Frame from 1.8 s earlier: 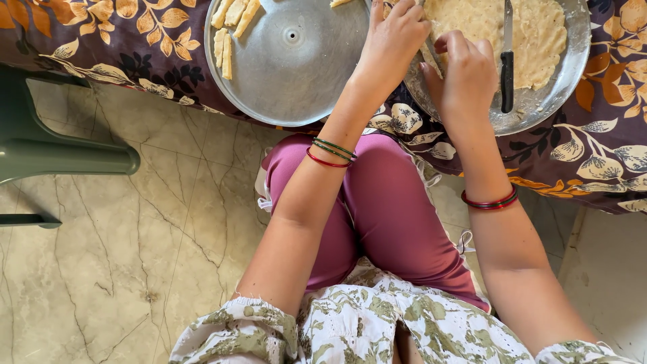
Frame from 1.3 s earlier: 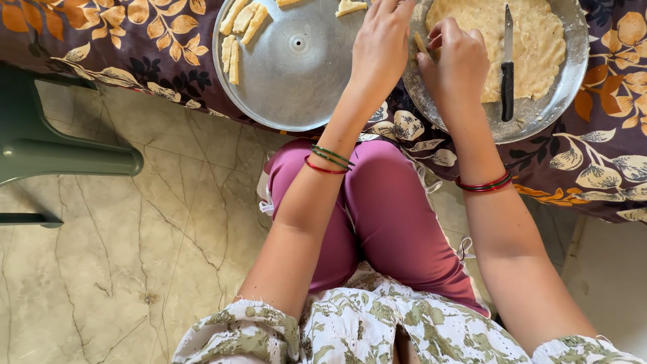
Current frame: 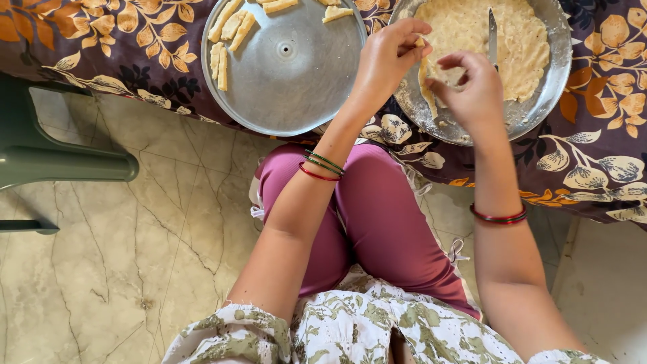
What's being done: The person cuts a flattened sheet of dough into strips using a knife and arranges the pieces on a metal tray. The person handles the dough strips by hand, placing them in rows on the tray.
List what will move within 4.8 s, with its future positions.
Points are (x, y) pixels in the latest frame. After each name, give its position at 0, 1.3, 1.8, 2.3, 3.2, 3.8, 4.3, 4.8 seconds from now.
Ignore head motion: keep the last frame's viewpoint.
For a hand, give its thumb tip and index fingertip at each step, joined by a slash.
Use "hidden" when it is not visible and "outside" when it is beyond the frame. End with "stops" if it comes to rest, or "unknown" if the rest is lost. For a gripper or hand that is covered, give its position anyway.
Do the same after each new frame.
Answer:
short dough strip: (420, 42) (418, 53) (317, 31) (242, 41) (248, 24) (249, 26) (255, 29) (255, 29)
pale dough strip: (428, 89) (441, 89) (383, 55) outside (277, 3) (281, 6) (286, 57) (291, 64)
left hand: (426, 49)/(425, 28) (420, 40)/(416, 31) (320, 36)/(313, 19) (253, 38)/(244, 34) (251, 27)/(230, 5) (254, 25)/(237, 10) (279, 76)/(270, 38) (283, 72)/(277, 61)
right hand: (424, 82)/(440, 64) (442, 93)/(441, 81) (383, 56)/(380, 46) outside outside (275, 5)/outside (291, 65)/(286, 53) (298, 73)/(292, 60)

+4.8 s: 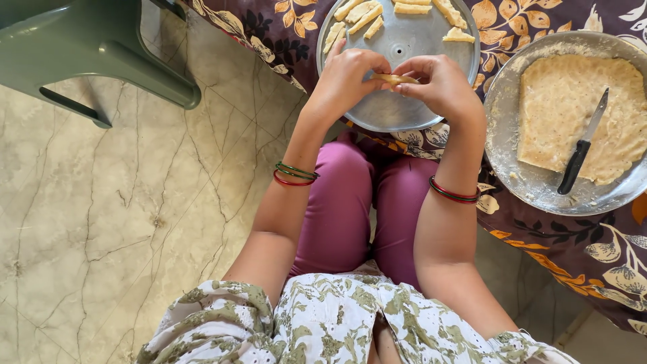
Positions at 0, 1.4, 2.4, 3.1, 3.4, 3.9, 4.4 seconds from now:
black-handled knife: (583, 142) (583, 142) (599, 124) (428, 106) (424, 107) stops
pale dough strip: (395, 80) (417, 80) (417, 79) (423, 75) (422, 74) (419, 74) (414, 75)
left hand: (385, 84)/(384, 72) (401, 85)/(402, 74) (406, 86)/(405, 67) (412, 82)/(412, 67) stops
right hand: (396, 91)/(396, 76) (578, 196)/(599, 196) (560, 162)/(559, 156) (423, 138)/(437, 130) (418, 138)/(432, 130) (417, 137)/(428, 132) (413, 137)/(426, 133)

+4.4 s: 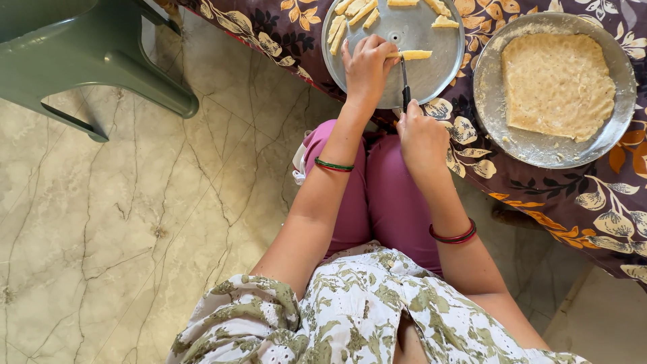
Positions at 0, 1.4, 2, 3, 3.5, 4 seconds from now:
black-handled knife: (405, 87) (410, 89) (439, 77) outside outside outside
pale dough strip: (396, 55) (392, 55) (389, 48) (355, 21) (344, 23) (343, 27)
left hand: (397, 58)/(394, 51) (398, 64)/(394, 45) (377, 49)/(372, 35) (352, 30)/(345, 28) (344, 30)/(334, 27) (346, 34)/(332, 24)
right hand: (402, 115)/(413, 110) (414, 109)/(404, 108) (447, 94)/(431, 86) (426, 4)/outside (424, 3)/outside outside

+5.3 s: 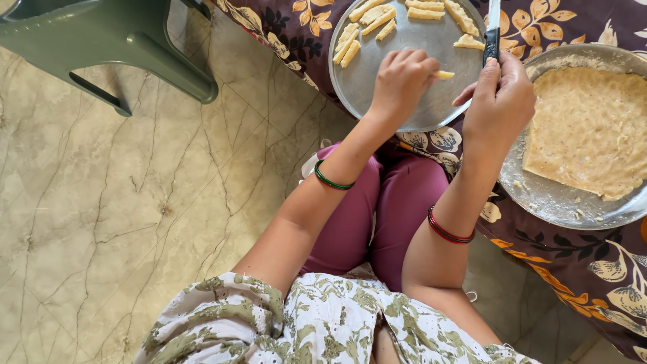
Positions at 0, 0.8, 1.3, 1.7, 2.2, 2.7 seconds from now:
black-handled knife: (492, 30) (485, 34) (489, 41) outside (570, 136) (558, 135)
short dough strip: (440, 75) (434, 27) (435, 34) stops
left hand: (434, 76)/(432, 69) (431, 25)/(425, 21) (433, 28)/(433, 10) (521, 122)/(532, 107) (527, 156)/(540, 122) (524, 155)/(537, 119)
right hand: (492, 62)/(483, 56) (487, 63)/(479, 58) (495, 66)/(489, 55) (614, 155)/(621, 146) (568, 164)/(582, 147) (553, 160)/(567, 140)

